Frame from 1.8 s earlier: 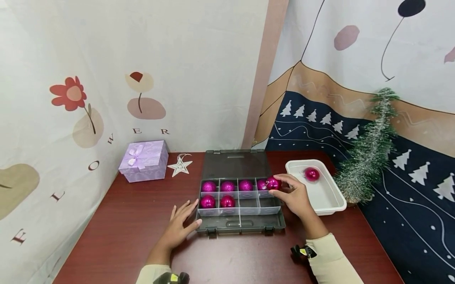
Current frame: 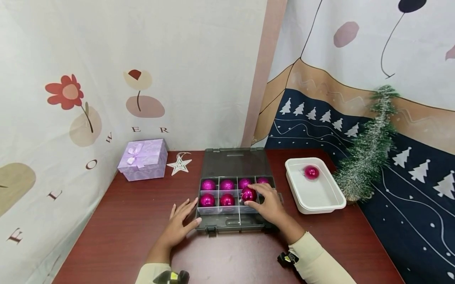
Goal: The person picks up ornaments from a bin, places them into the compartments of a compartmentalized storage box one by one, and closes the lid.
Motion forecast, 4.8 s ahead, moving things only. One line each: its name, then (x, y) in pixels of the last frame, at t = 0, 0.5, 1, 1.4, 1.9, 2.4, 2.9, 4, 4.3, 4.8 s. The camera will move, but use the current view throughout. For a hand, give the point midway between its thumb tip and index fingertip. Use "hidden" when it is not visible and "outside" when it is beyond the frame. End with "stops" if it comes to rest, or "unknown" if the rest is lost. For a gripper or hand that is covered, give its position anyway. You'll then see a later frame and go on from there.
right hand: (240, 195) (242, 199) (243, 199) (251, 194) (267, 186) (284, 177) (296, 173) (300, 171) (300, 172) (300, 175)

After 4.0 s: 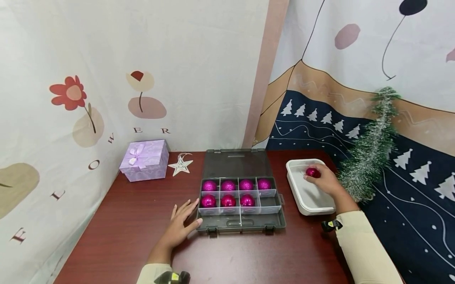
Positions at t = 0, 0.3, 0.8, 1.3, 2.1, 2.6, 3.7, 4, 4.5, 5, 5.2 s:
shiny magenta ball ornament: (313, 173) (312, 173) (311, 175) (309, 178) (308, 176) (305, 175) (276, 188) (272, 191) (270, 193) (268, 198) (267, 200)
right hand: (301, 172) (301, 173) (301, 176) (301, 179) (302, 174) (298, 174) (269, 189) (264, 192) (261, 194) (259, 199) (259, 199)

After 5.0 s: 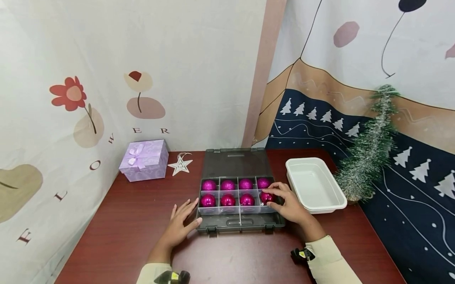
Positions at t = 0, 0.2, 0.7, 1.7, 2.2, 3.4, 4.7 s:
right hand: (259, 198) (258, 198) (259, 194) (265, 178) stops

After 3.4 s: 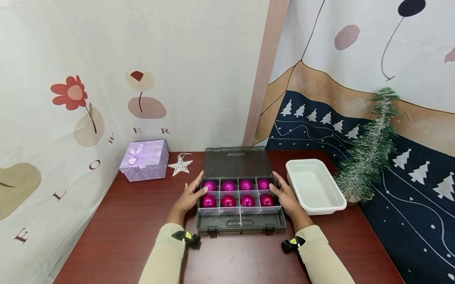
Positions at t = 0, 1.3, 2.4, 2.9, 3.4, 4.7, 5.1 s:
translucent gray storage box lid: (237, 162) (238, 156) (239, 165) (240, 171) (241, 177) (241, 197) (240, 198)
left hand: (198, 181) (198, 181) (198, 177) (196, 177) (196, 186) (198, 212) (200, 216)
right hand: (266, 179) (267, 178) (267, 174) (271, 173) (273, 183) (273, 213) (274, 215)

